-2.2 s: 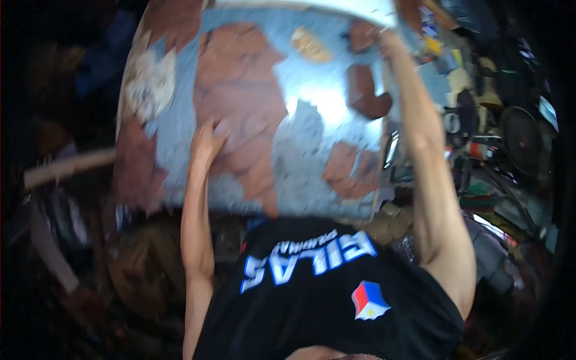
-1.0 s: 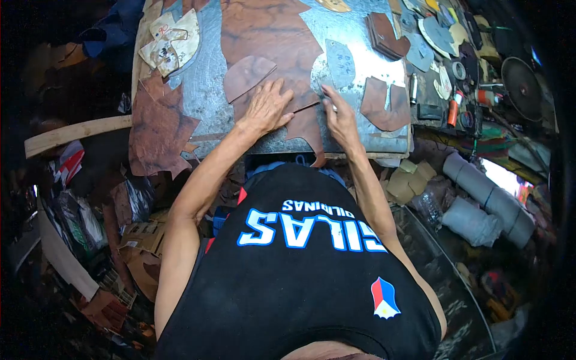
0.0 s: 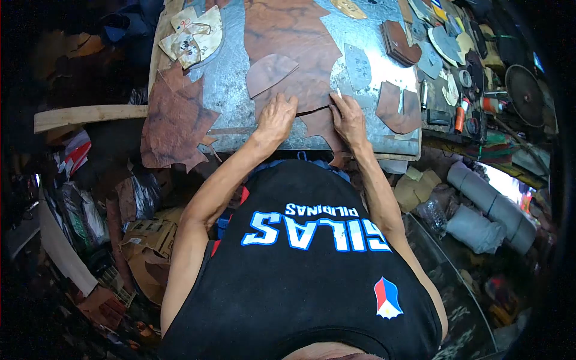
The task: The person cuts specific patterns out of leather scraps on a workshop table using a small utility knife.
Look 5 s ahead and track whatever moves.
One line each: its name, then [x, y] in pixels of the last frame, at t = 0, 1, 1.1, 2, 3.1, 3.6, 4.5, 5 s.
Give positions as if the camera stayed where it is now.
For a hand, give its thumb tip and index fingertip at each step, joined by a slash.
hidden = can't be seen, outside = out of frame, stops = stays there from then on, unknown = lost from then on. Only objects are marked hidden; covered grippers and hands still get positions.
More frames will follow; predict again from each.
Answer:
white marking pen: [339, 94] [345, 104] [344, 103] [358, 108] [348, 107] [343, 108] stops
stack of rounded brown leather pieces: [309, 97] [320, 97] stops
left hand: [284, 113]/[287, 106] [321, 110]/[324, 92] [320, 110]/[323, 91] [319, 106]/[326, 88] [322, 101]/[327, 77] [322, 104]/[333, 84] [321, 98]/[338, 86] [324, 108]/[334, 86]
right hand: [334, 107]/[334, 94] [341, 105]/[337, 98] [338, 104]/[335, 98] [351, 103]/[346, 97] [342, 103]/[339, 99] stops

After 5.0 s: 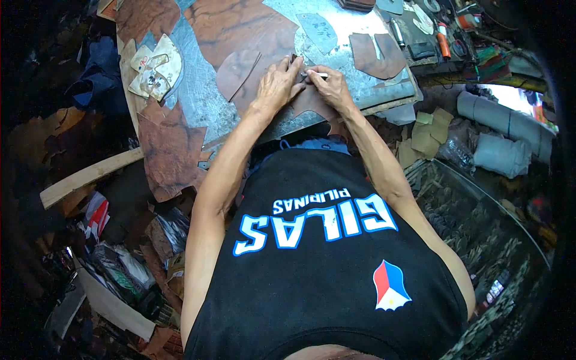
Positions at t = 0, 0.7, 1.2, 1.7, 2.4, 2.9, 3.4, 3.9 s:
white marking pen: [318, 75] [317, 78] [325, 75] [317, 74] [339, 56] [323, 67] [312, 74] [319, 70]
left hand: [300, 83]/[300, 57] [292, 77]/[303, 57] [295, 79]/[299, 55] [290, 77]/[300, 51] [283, 83]/[276, 71] [288, 85]/[285, 71] [282, 88]/[276, 77] [286, 79]/[279, 68]
right hand: [313, 70]/[309, 71] [309, 73]/[309, 72] [317, 71]/[315, 73] [313, 71]/[312, 72] [337, 55]/[331, 55] [326, 75]/[316, 54] [316, 81]/[311, 59] [323, 75]/[314, 55]

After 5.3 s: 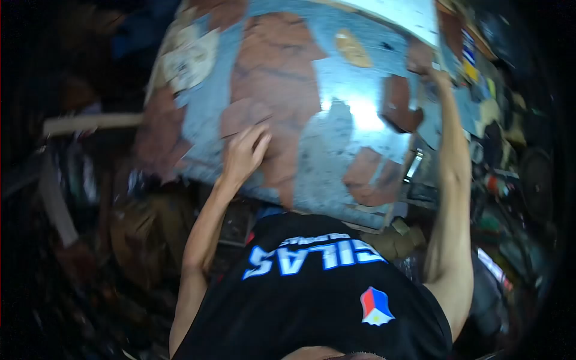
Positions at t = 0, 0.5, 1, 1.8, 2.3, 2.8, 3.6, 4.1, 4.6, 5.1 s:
white marking pen: [436, 67] [345, 121] [284, 137] [298, 164] [289, 151] [287, 151] [287, 150] [285, 151] [292, 153] [287, 154]
stack of rounded brown leather pieces: [244, 118] [249, 114] [265, 128] [259, 148] [267, 144] [267, 145] [263, 144] [262, 146] [264, 144] [257, 148]
left hand: [266, 138]/[264, 126] [238, 116]/[233, 98] [250, 137]/[250, 125] [249, 142]/[245, 128] [268, 154]/[269, 137] [268, 155]/[269, 138] [265, 149]/[273, 129] [260, 147]/[273, 129] [265, 149]/[272, 129] [261, 145]/[269, 122]
right hand: [424, 74]/[423, 71] [339, 118]/[336, 113] [282, 144]/[285, 122] [293, 157]/[289, 161] [282, 148]/[283, 144] stops

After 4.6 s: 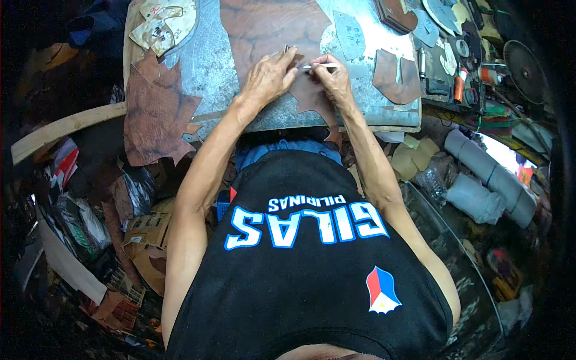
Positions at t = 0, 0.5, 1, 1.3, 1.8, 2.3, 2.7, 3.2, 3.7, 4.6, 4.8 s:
white marking pen: [321, 66] [316, 68] [323, 59] [345, 54] [318, 63] [393, 27] outside outside outside [371, 37] [370, 33]
stack of rounded brown leather pieces: [286, 67] [283, 71] [279, 75] [306, 60] [305, 60] [367, 7] outside outside stops
left hand: [291, 69]/[294, 46] [288, 64]/[292, 36] [274, 72]/[268, 49] [296, 65]/[296, 52] [304, 61]/[309, 49] outside [349, 8]/outside [327, 28]/[315, 8] [327, 27]/[314, 7] [351, 56]/[343, 31] [351, 60]/[342, 33]
right hand: [314, 64]/[311, 63] [310, 64]/[308, 63] [326, 56]/[319, 59] [340, 54]/[332, 50] [321, 70]/[318, 41] [388, 19]/[383, 15] outside outside outside [371, 36]/[368, 26] [365, 32]/[363, 25]

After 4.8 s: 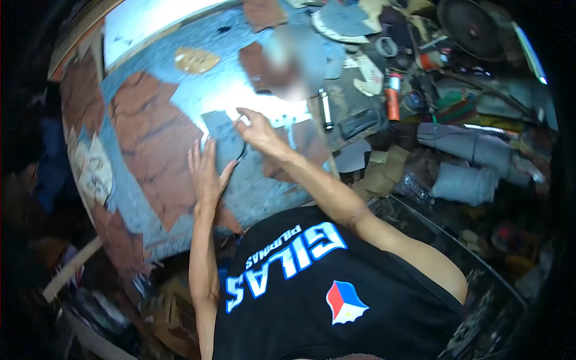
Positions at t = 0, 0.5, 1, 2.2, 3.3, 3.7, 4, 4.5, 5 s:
white marking pen: [243, 121] [323, 75] [422, 81] [338, 12] [230, 2] hidden hidden hidden hidden
gray half-oval pattern template: [225, 135] [279, 68] [402, 61] [307, 8] outside stops
tan half-oval pattern template: [196, 60] [196, 60] [196, 60] [196, 60] [196, 60] [186, 62] [185, 63] [196, 74] [197, 53]
left hand: [234, 162]/[214, 140] [239, 168]/[216, 141] stops
right hand: [233, 128]/[235, 114] [307, 70]/[305, 61] [413, 71]/[412, 66] [325, 9]/[321, 6] [224, 4]/[231, 3] [184, 69]/[197, 50] [184, 75]/[194, 54] [189, 90]/[185, 73] [196, 45]/[200, 43]

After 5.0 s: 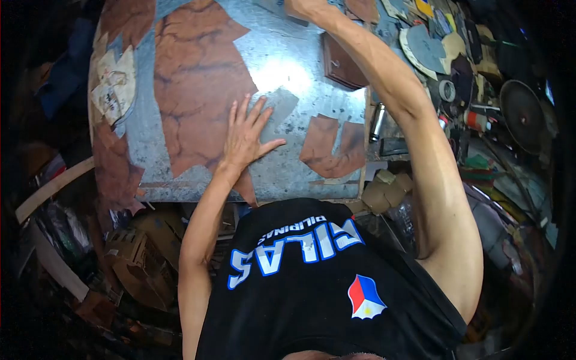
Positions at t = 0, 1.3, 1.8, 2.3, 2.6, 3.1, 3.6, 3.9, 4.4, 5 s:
white marking pen: hidden hidden hidden hidden hidden hidden [432, 114] [408, 95] [404, 105] hidden
notched cream and gray pattern template: [113, 85] [113, 85] [114, 90] [114, 87] [109, 97] [261, 174] [415, 87] [396, 74] [391, 71] [391, 71]
left hand: [282, 143]/[269, 111] [243, 131]/[237, 114] [122, 111]/[98, 108] [113, 114]/[109, 110] [98, 127]/[98, 117] [220, 160]/[221, 147] [233, 151]/[227, 131] [235, 151]/[227, 130] [234, 151]/[227, 130] [234, 159]/[228, 136]
right hand: [285, 1]/[289, 1] [257, 133]/[261, 123] [232, 180]/[232, 166] [233, 176]/[235, 166] [234, 177]/[238, 162] [296, 172]/[297, 158] [427, 106]/[425, 104] [404, 90]/[405, 92] [402, 102]/[403, 100] [378, 111]/[386, 109]

